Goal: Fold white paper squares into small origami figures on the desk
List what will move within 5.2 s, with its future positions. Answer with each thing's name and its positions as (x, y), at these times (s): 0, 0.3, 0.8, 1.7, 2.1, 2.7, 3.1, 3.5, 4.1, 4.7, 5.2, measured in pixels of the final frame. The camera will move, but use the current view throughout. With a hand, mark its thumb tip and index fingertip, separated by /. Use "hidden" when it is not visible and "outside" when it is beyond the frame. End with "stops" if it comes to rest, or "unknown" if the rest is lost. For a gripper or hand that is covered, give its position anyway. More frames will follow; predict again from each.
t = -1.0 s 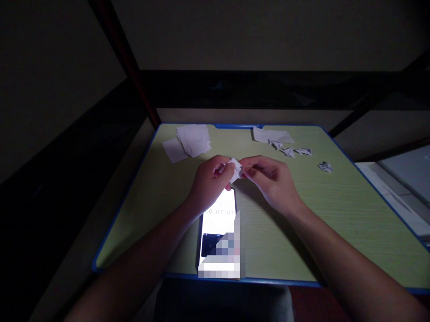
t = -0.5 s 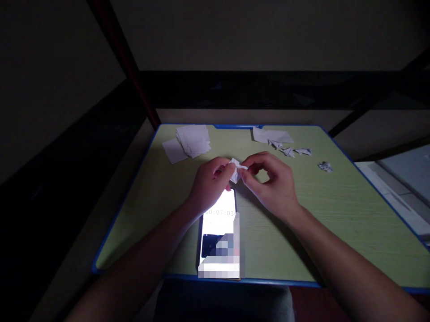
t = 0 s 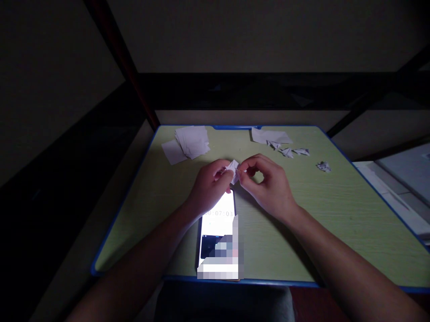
right hand: (239, 173)/(239, 175) (238, 176)/(238, 177) (239, 174)/(239, 175) (241, 173)/(241, 173) (240, 172)/(241, 173) (234, 174)/(234, 169) (236, 170)/(239, 170) (240, 168)/(238, 166) (239, 168)/(246, 165) (248, 159)/(244, 167) (238, 169)/(242, 175)

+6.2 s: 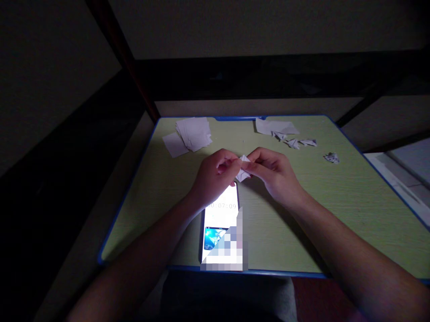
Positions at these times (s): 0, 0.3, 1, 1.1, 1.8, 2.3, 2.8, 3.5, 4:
left hand: (240, 164)/(238, 167) (240, 162)/(239, 164) (235, 161)/(235, 166) (237, 161)/(236, 166) (239, 164)/(237, 169) (239, 166)/(238, 172) (242, 166)/(240, 175) (248, 172)/(243, 184) (250, 171)/(243, 181)
right hand: (241, 163)/(248, 169) (240, 165)/(246, 170) (236, 169)/(242, 169) (236, 167)/(242, 171) (238, 169)/(246, 177) (239, 165)/(246, 174) (244, 161)/(251, 173) (246, 158)/(251, 174) (246, 158)/(249, 167)

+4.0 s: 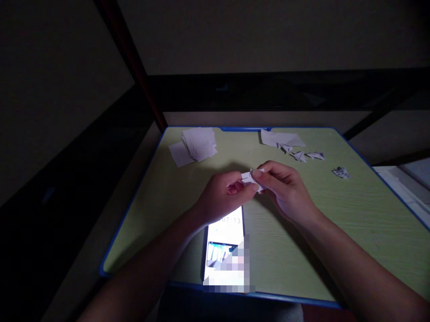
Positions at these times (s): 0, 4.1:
left hand: (257, 187)/(249, 196) (216, 152)/(221, 165)
right hand: (253, 174)/(255, 183) (259, 164)/(260, 177)

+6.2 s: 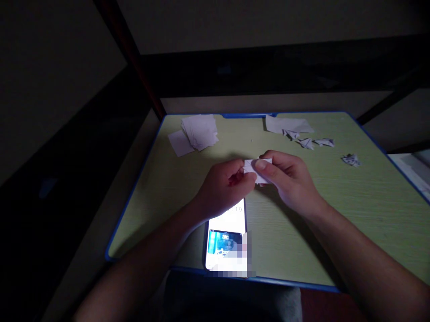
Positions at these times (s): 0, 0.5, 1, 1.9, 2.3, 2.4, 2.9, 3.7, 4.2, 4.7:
white folded origami paper: (257, 171) (262, 175) (263, 171) (260, 175) (258, 178) (258, 178) (261, 182) (255, 166) (250, 173) (257, 158)
left hand: (253, 178)/(243, 187) (262, 182)/(248, 193) (260, 176)/(250, 187) (257, 177)/(243, 188) (256, 176)/(246, 184) (256, 179)/(245, 185) (254, 176)/(247, 189) (250, 163)/(246, 178) (247, 164)/(243, 171) (246, 155)/(236, 153)
right hand: (255, 165)/(262, 181) (256, 167)/(268, 190) (260, 161)/(269, 185) (258, 165)/(265, 181) (255, 169)/(263, 183) (254, 171)/(260, 183) (254, 173)/(261, 186) (254, 165)/(262, 176) (244, 176)/(256, 182) (254, 160)/(262, 165)

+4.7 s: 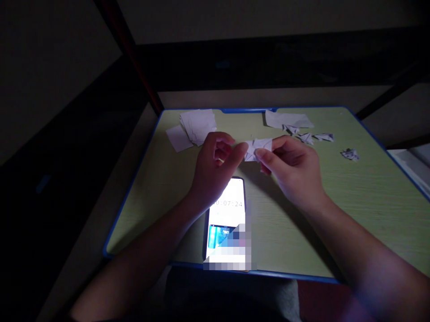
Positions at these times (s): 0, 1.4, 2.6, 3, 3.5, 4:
white folded origami paper: (257, 150) (251, 155) (243, 152) (250, 156) (248, 152) (250, 159)
left hand: (246, 147)/(235, 146) (246, 162)/(248, 174) (241, 155)/(237, 152) (248, 159)/(247, 155) (243, 153)/(244, 152) (243, 156)/(245, 157)
right hand: (254, 152)/(262, 157) (256, 158)/(258, 140) (252, 164)/(253, 159) (256, 158)/(259, 153) (255, 160)/(259, 157) (252, 160)/(257, 159)

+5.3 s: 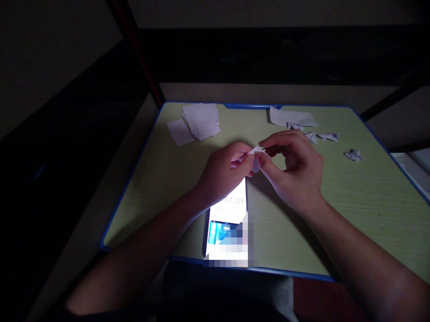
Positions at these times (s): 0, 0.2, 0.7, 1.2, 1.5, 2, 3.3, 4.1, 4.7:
white folded origami paper: (257, 157) (256, 157) (254, 157) (253, 155) (253, 154) (253, 155) (250, 151) (251, 158) (251, 160)
left hand: (253, 158)/(255, 159) (252, 158)/(255, 158) (257, 160)/(256, 158) (250, 157)/(253, 147) (249, 154)/(253, 142) (248, 154)/(245, 150) (245, 146)/(246, 151) (248, 153)/(249, 154) (247, 153)/(249, 154)
right hand: (257, 158)/(260, 149) (257, 157)/(258, 146) (257, 157)/(258, 150) (259, 153)/(267, 150) (260, 151)/(266, 147) (259, 153)/(264, 147) (253, 154)/(264, 148) (252, 158)/(259, 157) (253, 159)/(257, 160)

